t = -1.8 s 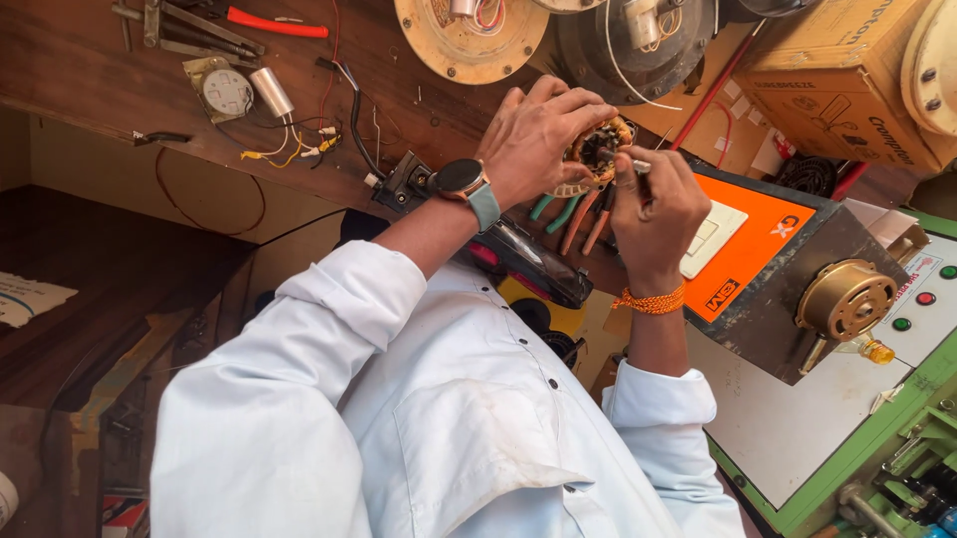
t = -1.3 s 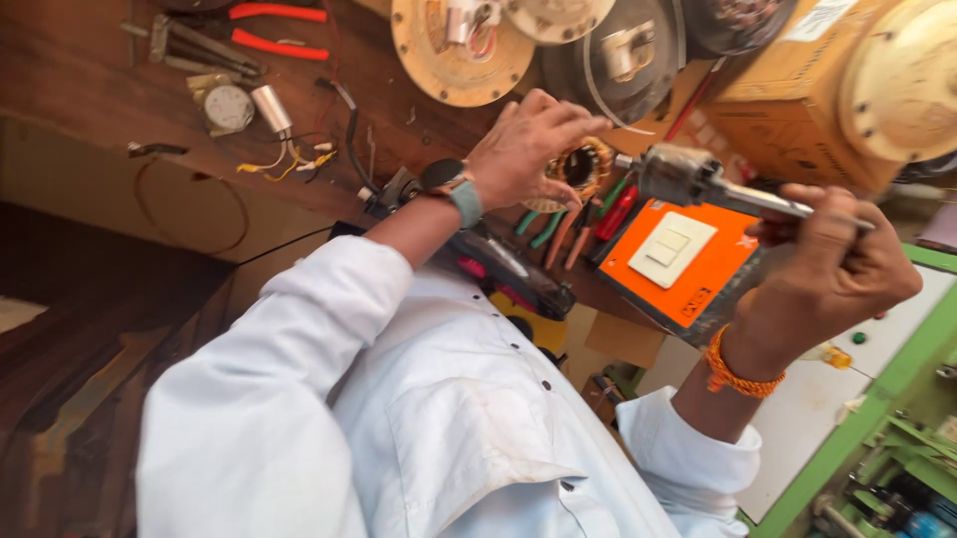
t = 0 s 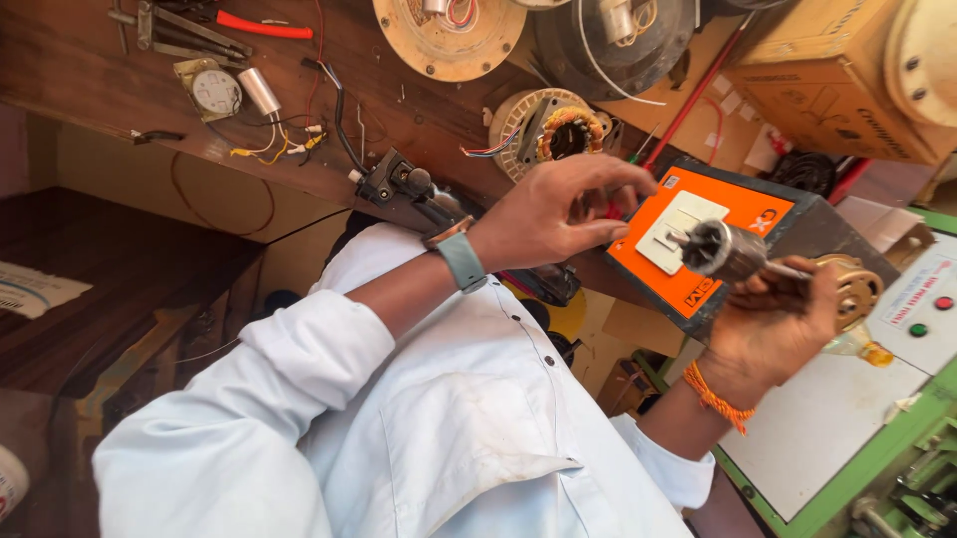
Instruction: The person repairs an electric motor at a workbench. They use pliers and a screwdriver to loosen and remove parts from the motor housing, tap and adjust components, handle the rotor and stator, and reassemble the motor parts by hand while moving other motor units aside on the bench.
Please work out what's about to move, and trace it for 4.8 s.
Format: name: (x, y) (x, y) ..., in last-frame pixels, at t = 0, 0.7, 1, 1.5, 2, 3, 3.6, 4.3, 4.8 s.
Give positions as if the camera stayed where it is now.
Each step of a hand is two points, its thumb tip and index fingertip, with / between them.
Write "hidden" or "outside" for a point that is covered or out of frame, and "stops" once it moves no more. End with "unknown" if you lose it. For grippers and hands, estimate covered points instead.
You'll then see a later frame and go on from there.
metal rotor with shaft: (728, 253) (680, 235) (678, 242) (647, 224) (617, 243) (463, 145) (481, 130) (485, 135) (497, 140)
green-handled screwdriver: hidden hidden hidden hidden hidden (617, 161) (565, 225) (503, 236) (648, 234)
left hand: (619, 235)/(639, 194) (626, 233)/(639, 204) (616, 230)/(629, 203) (582, 287)/(679, 176) (568, 166)/(618, 209) (383, 65)/(504, 124) (440, 28)/(535, 108) (441, 46)/(530, 122) (489, 66)/(541, 69)
right hand: (845, 273)/(803, 273) (808, 281)/(759, 270) (822, 308)/(772, 287) (778, 274)/(730, 256) (744, 264)/(698, 257) (620, 153)/(656, 131) (601, 218)/(606, 184) (535, 209)/(532, 170) (669, 201)/(658, 170)

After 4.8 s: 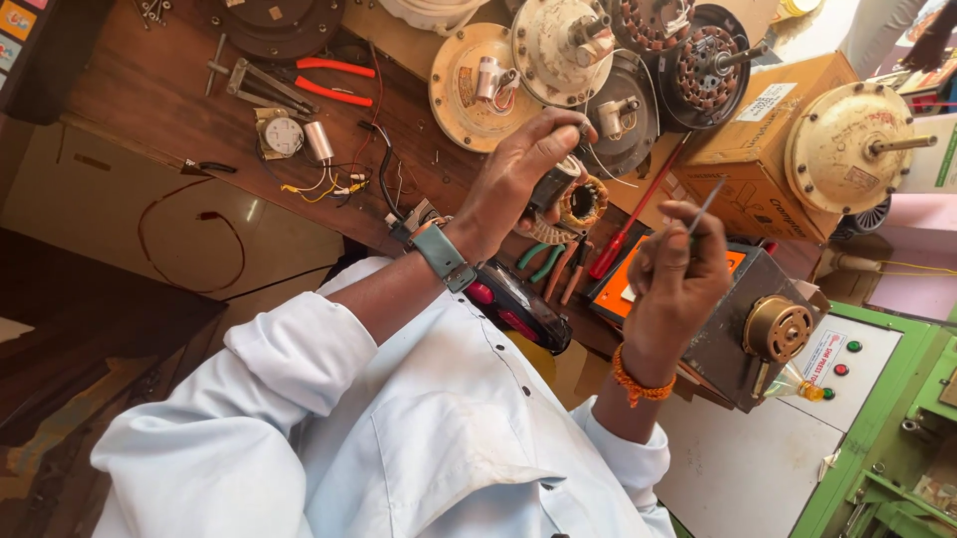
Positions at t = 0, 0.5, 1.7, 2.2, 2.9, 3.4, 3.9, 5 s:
metal rotor with shaft: (553, 184) (561, 192) (413, 127) (313, 145) (334, 137) (339, 143) (367, 157) (493, 192)
green-handled screwdriver: (686, 236) (694, 260) (500, 158) (475, 164) (472, 181) (461, 183) (492, 142) (587, 160)
left hand: (570, 126)/(591, 137) (564, 166)/(585, 152) (409, 75)/(431, 75) (310, 136)/(297, 106) (332, 131)/(327, 84) (341, 141)/(337, 93) (387, 174)/(362, 88) (504, 232)/(515, 88)
right hand: (679, 231)/(665, 214) (732, 229)/(706, 209) (478, 170)/(477, 162) (456, 162)/(455, 139) (453, 169)/(450, 149) (446, 173)/(441, 157) (456, 131)/(457, 123) (557, 150)/(550, 144)

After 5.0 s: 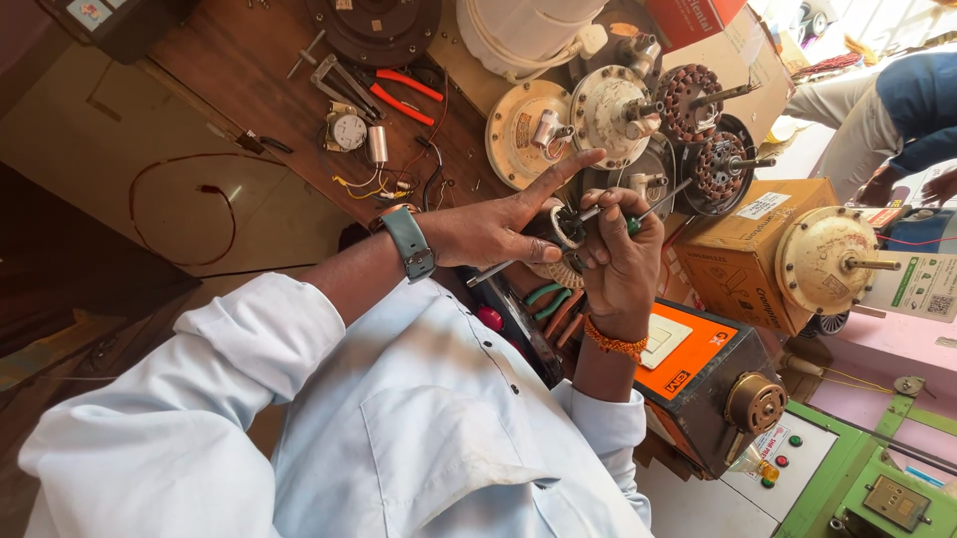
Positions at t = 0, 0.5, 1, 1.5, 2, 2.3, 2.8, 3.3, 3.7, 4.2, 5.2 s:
metal rotor with shaft: (552, 230) (558, 233) (563, 239) (581, 251) (594, 246) (603, 238) (648, 143) (626, 125) (623, 145) (623, 143) (509, 94)
green-handled screwdriver: (639, 221) (653, 231) (655, 232) (661, 251) (647, 242) (721, 256) (748, 266) (737, 269) (700, 220) (687, 237) (497, 194)
left hand: (560, 266)/(595, 149) (567, 266)/(606, 149) (573, 274)/(612, 157) (581, 288)/(637, 181) (592, 288)/(644, 182) (609, 279)/(653, 160) (653, 155)/(655, 61) (641, 127)/(596, 60) (642, 148)/(608, 81) (647, 152)/(619, 93) (501, 90)/(528, 76)
right hand: (614, 207)/(608, 201) (627, 214)/(619, 197) (618, 219)/(628, 188) (610, 244)/(617, 222) (639, 227)/(630, 225) (729, 242)/(700, 213) (740, 229)/(715, 219) (753, 233)/(734, 215) (633, 198)/(661, 170) (636, 208)/(641, 195) (471, 174)/(480, 163)

